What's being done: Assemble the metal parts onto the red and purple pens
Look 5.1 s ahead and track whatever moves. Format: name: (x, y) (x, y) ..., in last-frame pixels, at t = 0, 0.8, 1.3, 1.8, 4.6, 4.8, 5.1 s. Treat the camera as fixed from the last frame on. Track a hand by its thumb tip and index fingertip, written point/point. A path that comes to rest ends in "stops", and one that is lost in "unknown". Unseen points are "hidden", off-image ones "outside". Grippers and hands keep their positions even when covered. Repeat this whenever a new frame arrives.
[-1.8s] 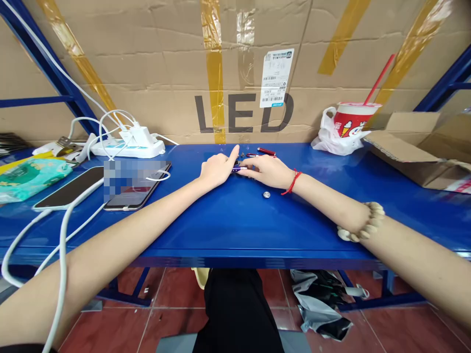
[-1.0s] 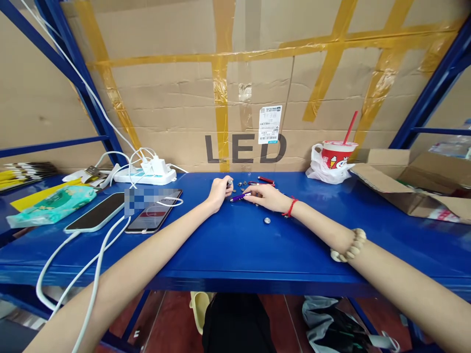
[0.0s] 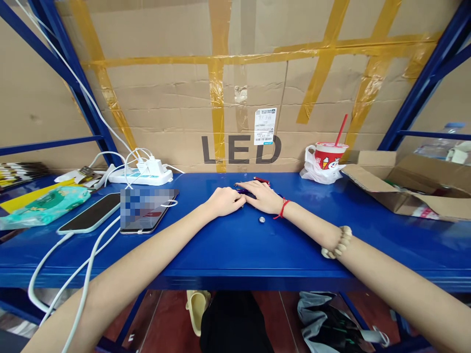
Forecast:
small round silver metal part: (262, 219) (262, 219) (249, 215) (251, 189) (237, 184) hidden hidden
left hand: (244, 198)/(238, 208) (238, 189)/(232, 201) (243, 192)/(235, 206) (244, 194)/(236, 207) unknown
right hand: (243, 196)/(236, 185) (245, 189)/(246, 191) (250, 218)/(253, 214) (251, 188)/(260, 194) (240, 184)/(237, 184) stops

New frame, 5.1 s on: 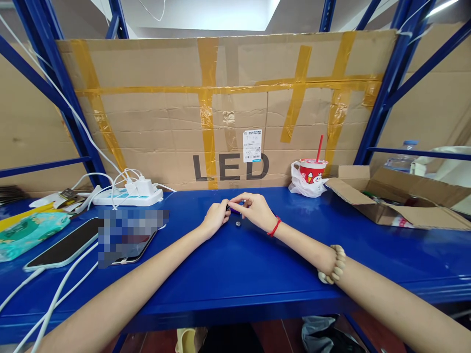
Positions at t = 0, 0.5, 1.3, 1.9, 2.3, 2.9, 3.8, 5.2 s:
left hand: (228, 198)/(224, 214) (228, 199)/(224, 213) (230, 201)/(225, 218) (233, 208)/(228, 223) (234, 210)/(230, 223) (234, 210)/(229, 225) (232, 208)/(227, 222) (232, 212)/(230, 222)
right hand: (231, 203)/(229, 204) (231, 205)/(228, 203) (230, 209)/(232, 207) (232, 220)/(237, 220) (232, 223)/(238, 222) (234, 223)/(236, 221) (232, 219)/(241, 220) (235, 223)/(238, 223)

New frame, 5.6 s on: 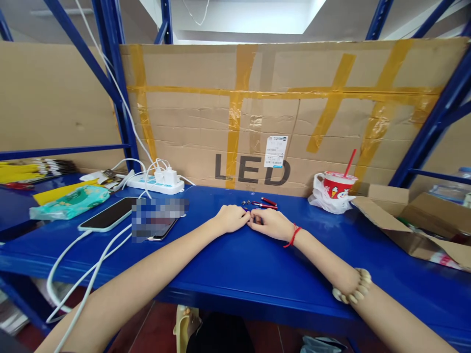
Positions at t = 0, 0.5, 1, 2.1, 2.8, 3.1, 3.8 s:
left hand: (249, 213)/(243, 223) (247, 208)/(240, 220) (248, 209)/(240, 222) (250, 208)/(242, 220) (251, 212)/(248, 225) (251, 205)/(251, 224) (252, 203)/(244, 215)
right hand: (250, 223)/(253, 225) (262, 210)/(263, 218) (280, 229)/(277, 225) (271, 223)/(271, 223) unknown

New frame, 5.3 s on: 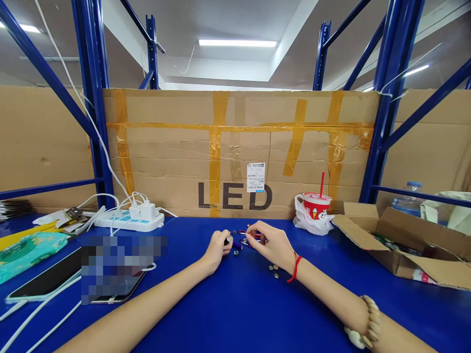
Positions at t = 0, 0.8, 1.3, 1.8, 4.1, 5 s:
dark pen barrel with silver end: (227, 240) (225, 240) (227, 242) (229, 242) (241, 246) (243, 240)
left hand: (233, 232)/(223, 246) (226, 231)/(225, 246) (228, 228)/(229, 247) (231, 231)/(231, 247) (241, 237)/(243, 258) (240, 235)/(245, 248)
right hand: (248, 237)/(247, 236) (239, 257)/(231, 247) (239, 257)/(229, 253) (243, 258)/(239, 253) (241, 241)/(238, 243) (246, 239)/(247, 243)

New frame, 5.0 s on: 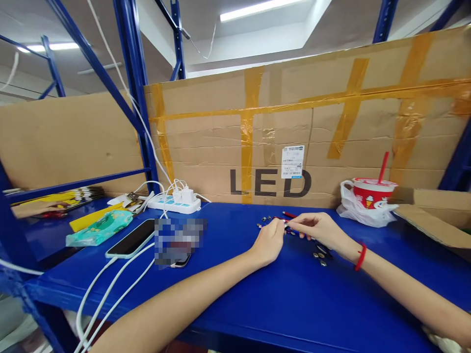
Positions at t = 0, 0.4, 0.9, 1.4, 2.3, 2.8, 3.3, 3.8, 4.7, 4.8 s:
dark pen barrel with silver end: (284, 226) (289, 227) (280, 226) (273, 223) (275, 225) (278, 227) stops
small round silver metal part: (286, 224) (295, 227) (310, 280) (299, 268) hidden hidden hidden hidden hidden hidden
left hand: (281, 220)/(287, 233) (296, 229)/(297, 235) (287, 224)/(283, 232) (279, 221)/(276, 229) (280, 225)/(280, 232) (282, 227)/(284, 234) (286, 230)/(287, 237) (287, 229)/(289, 237) (288, 230)/(292, 233) (288, 229)/(292, 233)
right hand: (289, 224)/(288, 229) (295, 227)/(297, 233) (296, 229)/(297, 232) (304, 282)/(294, 273) (287, 244)/(287, 245) (285, 247)/(285, 244) (285, 246)/(289, 245) (286, 245)/(287, 243) (288, 232)/(289, 238) (288, 233)/(289, 238)

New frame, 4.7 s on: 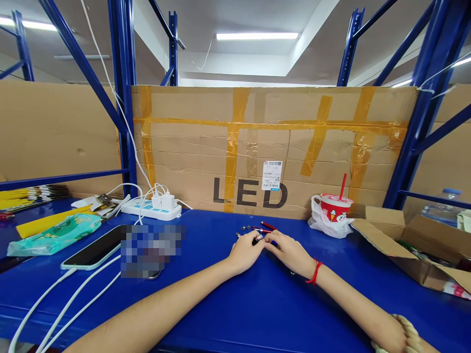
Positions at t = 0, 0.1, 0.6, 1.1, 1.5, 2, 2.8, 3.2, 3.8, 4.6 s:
right hand: (264, 242)/(264, 247) (263, 242)/(264, 247) (264, 247)/(265, 249) (263, 252)/(264, 252) (263, 252)/(265, 253) (264, 251)/(267, 251) (267, 237)/(264, 238) (267, 233)/(262, 231) (265, 233)/(260, 238) (264, 236)/(265, 247)

